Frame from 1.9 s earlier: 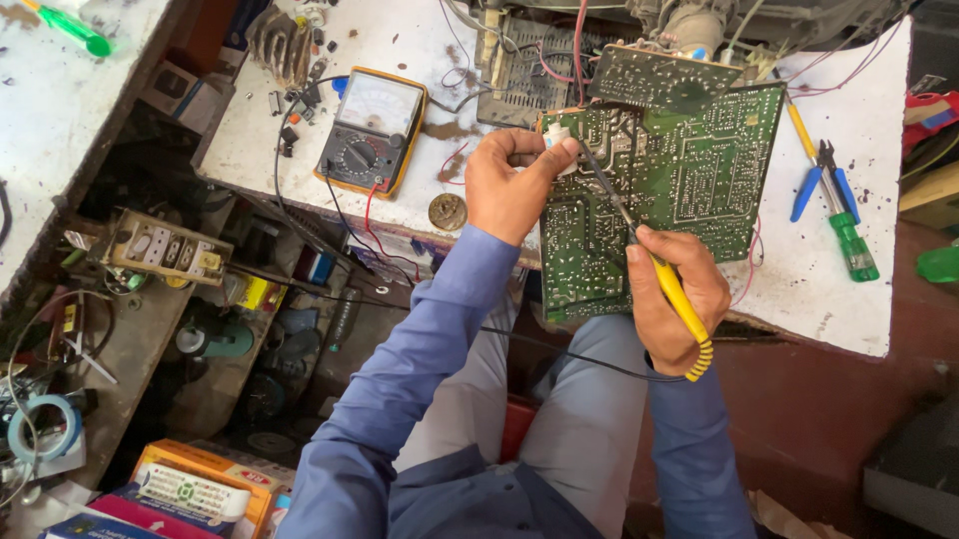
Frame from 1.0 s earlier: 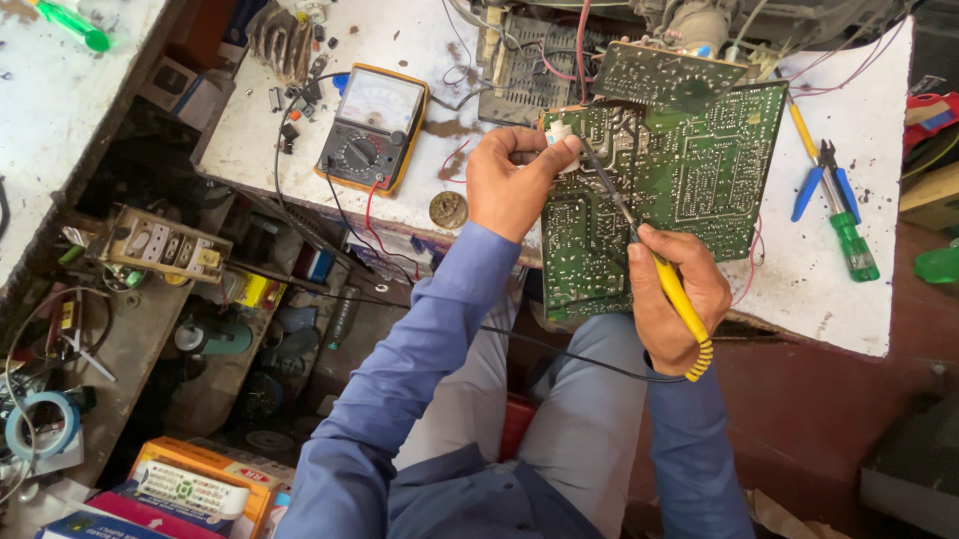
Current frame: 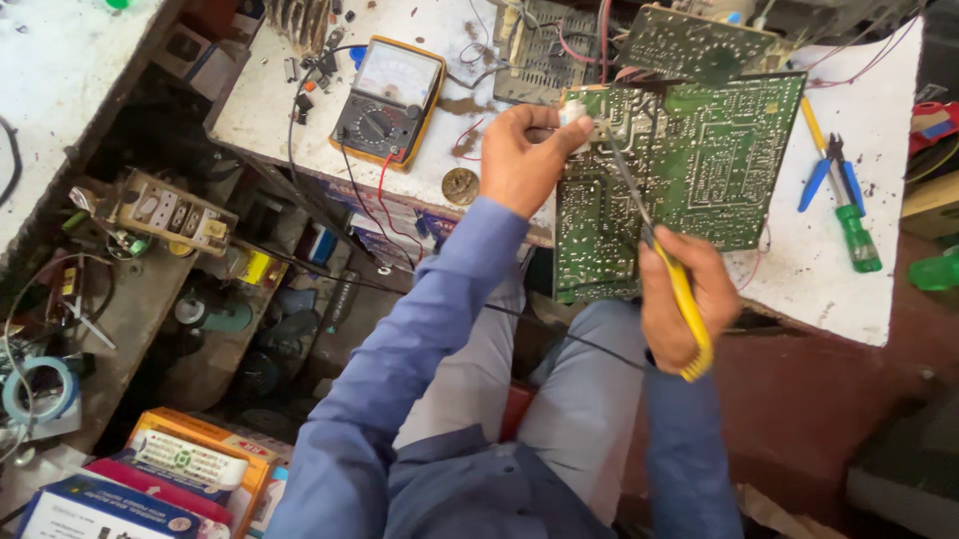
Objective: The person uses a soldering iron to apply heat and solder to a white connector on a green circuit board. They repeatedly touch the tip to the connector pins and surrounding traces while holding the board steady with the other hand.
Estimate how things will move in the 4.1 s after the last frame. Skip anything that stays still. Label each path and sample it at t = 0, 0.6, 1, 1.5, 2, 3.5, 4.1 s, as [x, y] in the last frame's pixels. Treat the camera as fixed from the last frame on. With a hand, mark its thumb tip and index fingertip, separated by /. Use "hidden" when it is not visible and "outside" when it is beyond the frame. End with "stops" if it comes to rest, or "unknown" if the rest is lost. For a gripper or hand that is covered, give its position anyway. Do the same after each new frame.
yellow-handled soldering iron: [667, 262] [672, 310] [688, 280] [658, 261] [647, 245] [641, 242] [629, 242]
small white solder spool: [574, 118] [413, 258] [579, 119] [579, 101] stops
left hand: [561, 140]/[548, 138] [419, 268]/[400, 260] [583, 130]/[567, 129] [591, 108]/[557, 107] [590, 116]/[558, 113] [584, 115]/[557, 113] [582, 112]/[557, 112]
right hand: [655, 259]/[668, 239] [672, 304]/[679, 285] [688, 278]/[698, 262] [654, 250]/[663, 234] [637, 234]/[646, 221] [626, 225]/[639, 212] [615, 224]/[628, 210]

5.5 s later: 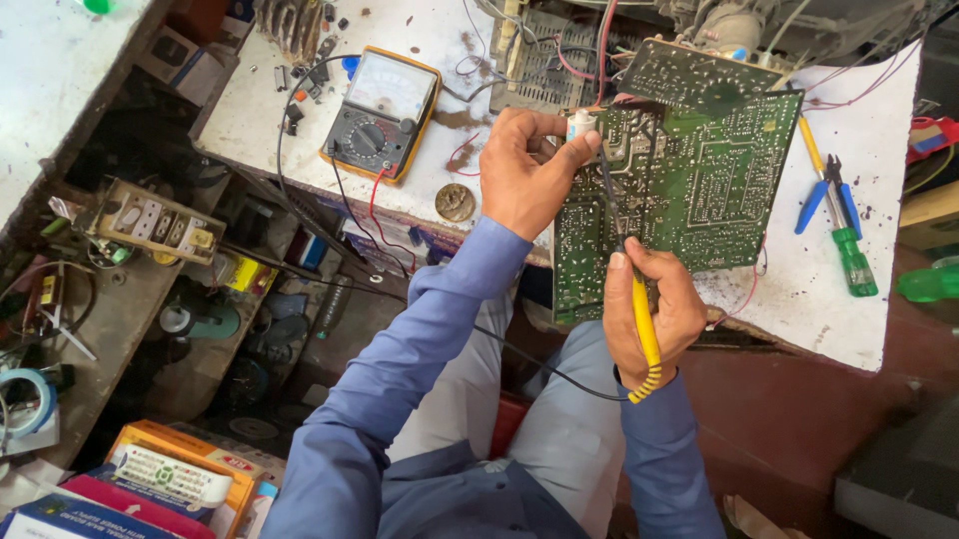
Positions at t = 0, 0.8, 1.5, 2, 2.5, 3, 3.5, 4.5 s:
yellow-handled soldering iron: [635, 279] [707, 354] [689, 320] [647, 291] [640, 288] [618, 325] [611, 340] [175, 171]
small white solder spool: [581, 129] [578, 141] [575, 152] [570, 139] [562, 142] [464, 121] [469, 120] [479, 119]
left hand: [589, 141]/[562, 138] [322, 345]/[312, 346] [576, 166]/[561, 148] [577, 147]/[565, 139] [571, 153]/[557, 144] [477, 125]/[451, 116] [498, 120]/[491, 91] [196, 216]/[180, 200]
right hand: [619, 257]/[635, 245] [725, 365]/[717, 350] [689, 314]/[696, 295] [641, 281]/[652, 265] [633, 280]/[642, 265] [621, 329]/[632, 311] [605, 336]/[620, 322] [356, 339]/[361, 283]

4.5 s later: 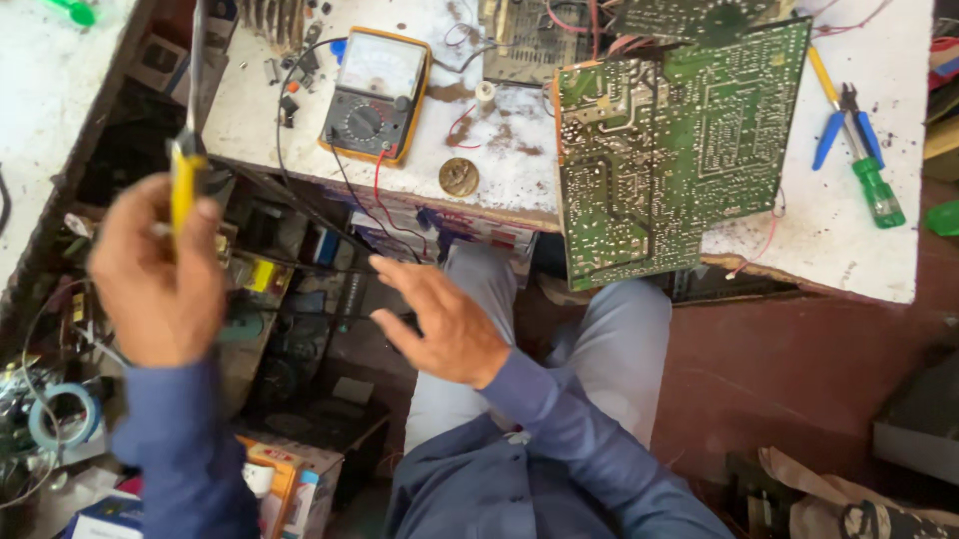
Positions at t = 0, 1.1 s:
yellow-handled soldering iron: [184, 168] [246, 80]
left hand: [210, 212]/[193, 197] [255, 103]/[237, 100]
right hand: [380, 320]/[379, 262] [457, 338]/[454, 328]

